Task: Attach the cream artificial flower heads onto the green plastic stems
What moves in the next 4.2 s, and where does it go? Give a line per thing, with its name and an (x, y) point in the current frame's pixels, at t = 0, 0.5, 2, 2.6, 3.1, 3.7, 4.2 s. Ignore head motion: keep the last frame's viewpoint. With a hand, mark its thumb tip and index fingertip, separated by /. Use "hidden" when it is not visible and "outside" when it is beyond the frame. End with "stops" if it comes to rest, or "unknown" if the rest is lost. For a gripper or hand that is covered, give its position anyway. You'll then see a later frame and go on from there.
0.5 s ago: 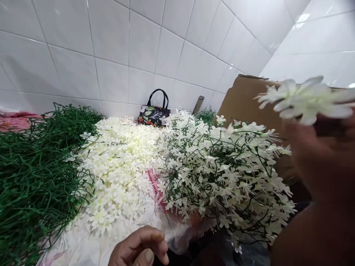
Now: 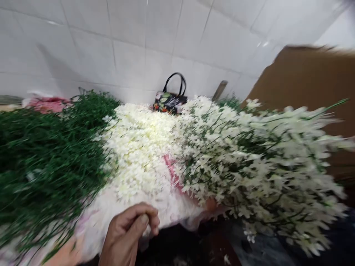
cream artificial flower head: hidden hidden (149, 202) (150, 214) (150, 218) (151, 221) (152, 223)
left hand: (151, 213)/(154, 216) (117, 210)/(124, 208) (144, 207)/(147, 211) (144, 213)/(144, 203) (149, 217)/(151, 217) (148, 221)/(149, 223) (149, 222)/(152, 221)

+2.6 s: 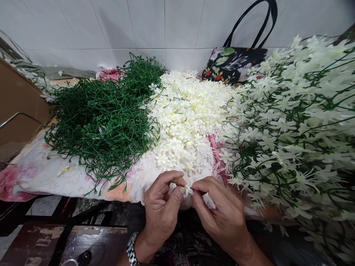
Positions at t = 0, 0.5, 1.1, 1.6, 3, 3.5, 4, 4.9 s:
cream artificial flower head: (188, 190) (188, 194) (188, 197) (189, 200) hidden hidden hidden (192, 184)
green plastic stem: hidden hidden hidden hidden hidden hidden (132, 162) (156, 173)
left hand: (181, 186)/(182, 177) (186, 193)/(189, 194) (184, 195)/(186, 198) (185, 197)/(190, 198) (114, 151)/(121, 142) (125, 140)/(129, 143) (131, 170)/(139, 167) (148, 171)/(155, 176)
right hand: (196, 188)/(191, 194) (193, 194)/(190, 198) (192, 195)/(192, 202) (191, 195)/(192, 203) unknown

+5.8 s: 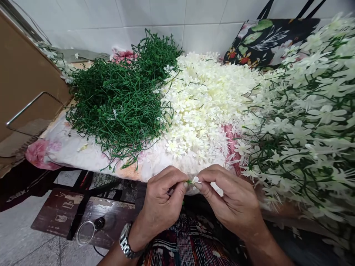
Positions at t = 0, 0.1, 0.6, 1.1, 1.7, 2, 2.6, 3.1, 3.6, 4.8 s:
green plastic stem: (187, 183) (188, 183) (190, 180) (188, 179) (187, 178) (190, 178) (190, 182) (190, 183) (187, 180) (179, 177)
left hand: (184, 180)/(193, 186) (184, 180)/(193, 187) (185, 178)/(192, 186) (183, 177)/(190, 186) (182, 177)/(188, 185) (184, 179)/(192, 186) (184, 178)/(191, 189) (183, 177)/(191, 187) (180, 179)/(190, 182) (175, 171)/(181, 173)
right hand: (199, 182)/(198, 185) (199, 182)/(197, 185) (198, 178)/(196, 183) (195, 176)/(192, 182) (202, 182)/(199, 181) (200, 179)/(196, 184) (198, 177)/(194, 183) (197, 178)/(192, 182) (200, 181)/(199, 185) (193, 189)/(192, 188)

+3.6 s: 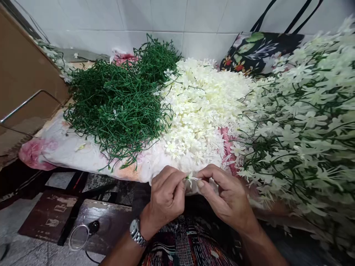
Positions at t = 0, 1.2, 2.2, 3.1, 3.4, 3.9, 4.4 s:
cream artificial flower head: (190, 178) hidden (157, 173) (156, 158) (159, 152) (163, 144) (155, 150)
green plastic stem: (186, 180) (179, 177) (170, 180) (154, 165) (169, 150) (157, 149) (160, 155)
left hand: (180, 179)/(189, 182) (174, 171)/(181, 172) (181, 176)/(183, 183) (163, 155)/(166, 156) (162, 151)/(173, 150) (163, 146)/(168, 145) (181, 158)/(175, 157)
right hand: (199, 180)/(198, 184) (193, 188)/(192, 186) (218, 166)/(209, 169) (217, 160)/(211, 164) (216, 159)/(209, 158) (218, 158)/(213, 161) (207, 169)/(203, 172)

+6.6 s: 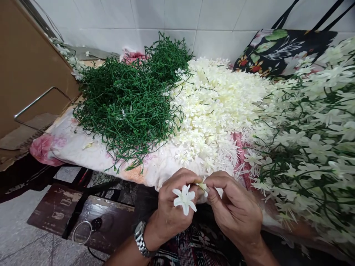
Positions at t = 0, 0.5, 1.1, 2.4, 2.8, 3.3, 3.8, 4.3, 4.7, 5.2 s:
cream artificial flower head: (184, 199) (179, 197) (158, 181) (176, 201) (184, 199) (187, 198) (184, 195) (171, 190) (170, 191) (173, 193)
green plastic stem: (196, 185) (186, 184) (174, 183) (196, 190) (197, 188) (195, 186) (193, 185) (189, 182) stops
cream artificial flower head: (203, 187) (199, 185) (207, 181) (204, 194) (202, 191) (199, 189) (196, 185) (195, 181) stops
left hand: (199, 187)/(206, 187) (194, 184)/(199, 188) (188, 180)/(199, 179) (194, 188)/(198, 196) (189, 189)/(197, 196) (194, 186)/(196, 197) (189, 185)/(193, 194) (189, 180)/(192, 190) (188, 178)/(191, 188) (185, 180)/(192, 186)
right hand: (210, 185)/(204, 189) (199, 196)/(199, 171) (209, 182)/(205, 183) (210, 192)/(204, 196) (207, 187)/(201, 192) (205, 187)/(199, 191) (200, 185)/(195, 188) (200, 182)/(200, 182) (199, 180)/(197, 183) (198, 180)/(194, 184)

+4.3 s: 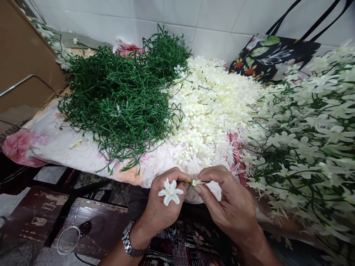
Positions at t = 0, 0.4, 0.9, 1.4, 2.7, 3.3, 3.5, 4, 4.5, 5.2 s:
cream artificial flower head: (170, 192) (170, 193) (172, 195) (177, 195) (178, 198) (180, 194) (183, 197) (184, 198) (184, 195) (162, 177)
green plastic stem: (189, 184) (189, 183) (189, 182) (187, 182) (191, 182) (191, 181) (192, 183) (190, 183) (190, 181) (175, 184)
left hand: (189, 181)/(192, 192) (188, 180)/(192, 190) (185, 181)/(192, 187) (183, 183)/(189, 189) (185, 183)/(194, 185) (184, 185)/(195, 188) (186, 186)/(195, 193) (185, 185)/(193, 191) (185, 183)/(192, 190) (194, 180)/(185, 189)
right hand: (200, 184)/(201, 183) (200, 182)/(199, 185) (199, 181)/(195, 186) (196, 182)/(191, 185) (204, 183)/(199, 187) (203, 182)/(199, 187) (202, 182)/(200, 189) (200, 179)/(194, 185) (198, 178)/(194, 183) (204, 191)/(202, 184)

